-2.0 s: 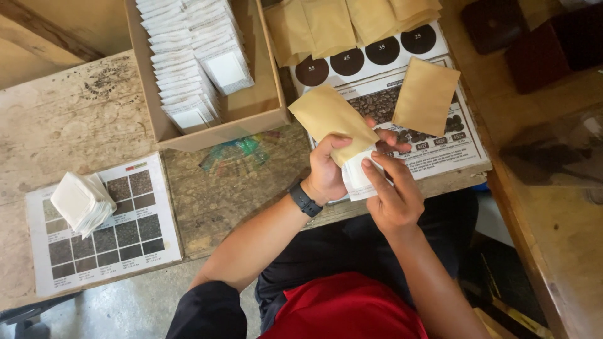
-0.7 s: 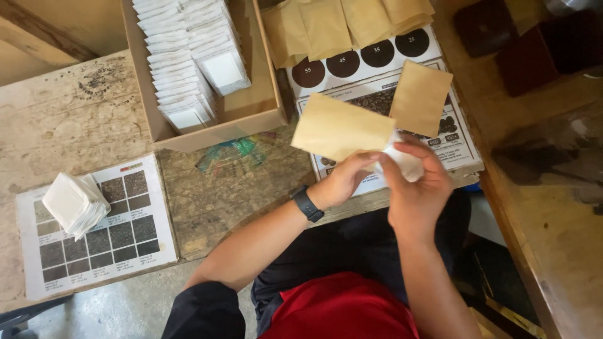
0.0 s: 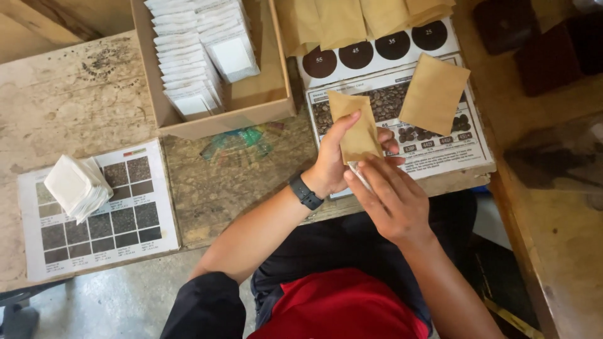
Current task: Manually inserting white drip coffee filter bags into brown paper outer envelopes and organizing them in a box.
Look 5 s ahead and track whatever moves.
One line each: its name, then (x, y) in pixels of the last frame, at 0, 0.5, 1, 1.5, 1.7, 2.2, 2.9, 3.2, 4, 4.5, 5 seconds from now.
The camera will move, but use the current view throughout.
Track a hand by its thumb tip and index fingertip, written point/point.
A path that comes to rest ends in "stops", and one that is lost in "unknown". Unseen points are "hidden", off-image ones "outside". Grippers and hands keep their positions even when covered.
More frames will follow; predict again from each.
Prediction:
brown paper envelope: (356, 127) (352, 131) (351, 127) (358, 127) (381, 112) (383, 120) (389, 115) (387, 118) (393, 121) (384, 119) (385, 118)
white drip coffee filter bag: (359, 173) (351, 168) (356, 163) (362, 160) (383, 146) (413, 156) (401, 153) (396, 148) (396, 146) (407, 160) (400, 159)
left hand: (355, 112)/(384, 139) (349, 115)/(376, 136) (353, 119)/(379, 121) (354, 111)/(396, 127) (365, 112)/(394, 123) (397, 149)/(392, 141) (391, 148)/(392, 151) (391, 150)/(391, 152) (388, 144)/(390, 147) stops
right hand: (364, 183)/(347, 170) (355, 178)/(350, 171) (363, 167)/(357, 164) (368, 163)/(360, 160) (391, 149)/(383, 148) (409, 151)/(406, 145) (404, 151)/(399, 140) (406, 151)/(396, 142) (404, 150)/(397, 142) (406, 151)/(411, 142) (401, 146)/(396, 153)

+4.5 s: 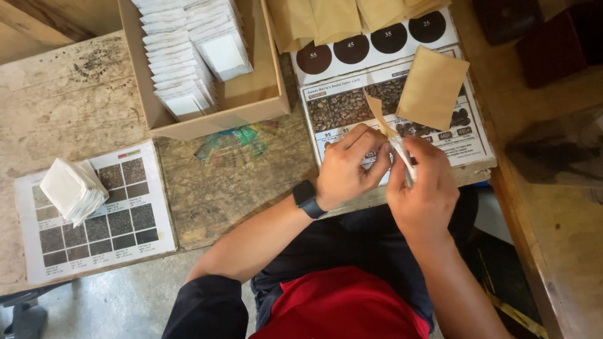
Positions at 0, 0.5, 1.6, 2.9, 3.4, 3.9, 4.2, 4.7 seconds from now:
brown paper envelope: (380, 116) (380, 115) (366, 123) (377, 112) (375, 132) (376, 129) (377, 138) (378, 148)
white drip coffee filter bag: (403, 158) (395, 157) (386, 157) (394, 147) (394, 153) (388, 149) hidden hidden
left hand: (385, 144)/(385, 148) (382, 144)/(384, 147) (358, 111)/(390, 138) (377, 129)/(388, 116) (389, 157)/(382, 165) (385, 155)/(378, 165) (390, 171)/(385, 180) (395, 187)/(389, 193)
right hand: (402, 148)/(407, 140) (397, 144)/(391, 151) (388, 145)/(383, 147) (396, 143)/(390, 142) (396, 160)/(390, 157) (397, 161)/(390, 151) (394, 156)/(396, 161) (402, 164)/(403, 178)

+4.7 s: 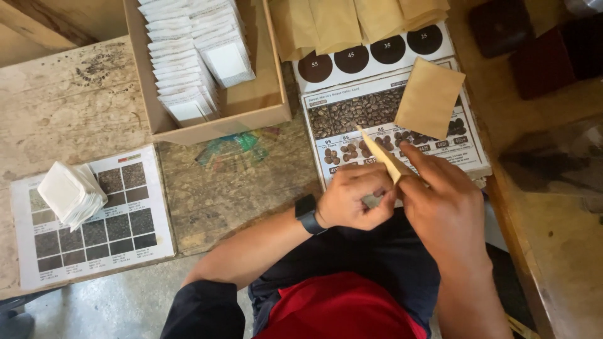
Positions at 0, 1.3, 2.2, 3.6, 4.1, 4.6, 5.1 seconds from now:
brown paper envelope: (381, 155) (398, 167) (397, 188) (386, 186) stops
left hand: (398, 193)/(391, 200) (403, 177)/(391, 190) outside/(357, 313) (221, 67)/outside (229, 63)/outside (230, 61)/outside (231, 70)/outside
right hand: (403, 171)/(404, 184) (399, 180)/(403, 179) (420, 195)/(423, 182) (410, 195)/(413, 184) (412, 193)/(416, 185) (413, 192)/(420, 186) (414, 190)/(422, 186)

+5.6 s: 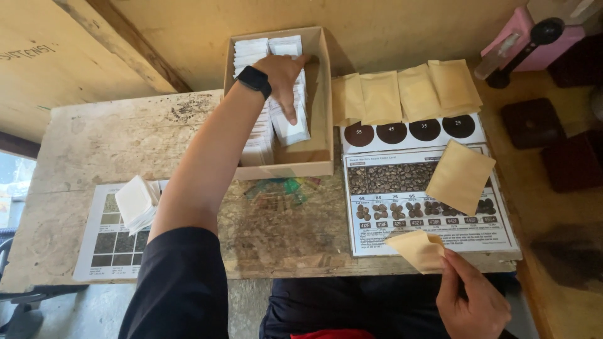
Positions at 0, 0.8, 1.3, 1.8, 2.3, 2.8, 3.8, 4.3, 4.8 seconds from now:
brown paper envelope: (417, 250) (417, 251) (418, 254) (419, 253) (423, 251) (426, 249) (405, 248) (327, 195) (277, 45)
row of white filter bags: (289, 105) (294, 125) (294, 137) (293, 125) stops
small stack of white filter bags: (285, 46) (285, 46) (285, 46) (297, 52) (298, 56) (296, 54) hidden hidden hidden
left hand: (293, 125)/(308, 54) (295, 143)/(310, 83) (300, 158)/(313, 99) (295, 62)/(289, 46) (282, 59)/(291, 29) (288, 53)/(291, 41) (335, 173)/(344, 161) (321, 179)/(344, 190) (291, 43)/(289, 29)
right hand: (445, 255)/(451, 254) (444, 257)/(450, 254) (442, 258)/(449, 254) (445, 256)/(452, 254) (450, 257)/(456, 254) (455, 257)/(461, 254) (428, 254)/(433, 248) (388, 242)/(393, 231) (410, 236)/(412, 225)

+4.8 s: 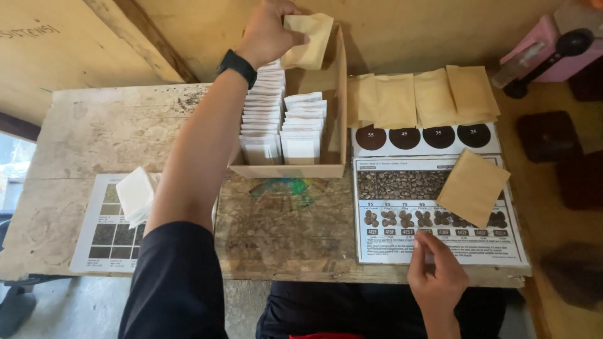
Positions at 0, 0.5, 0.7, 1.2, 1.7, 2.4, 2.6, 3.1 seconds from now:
brown paper envelope: (307, 40) (318, 38) (318, 41) (310, 37) (313, 40) (320, 31) stops
left hand: (308, 38)/(306, 23) (314, 30)/(313, 22) (310, 30)/(311, 23) (285, 25)/(304, 11) (285, 20)/(293, 19) (320, 34)/(328, 35) (374, 88)/(362, 99) (358, 100)/(362, 114)

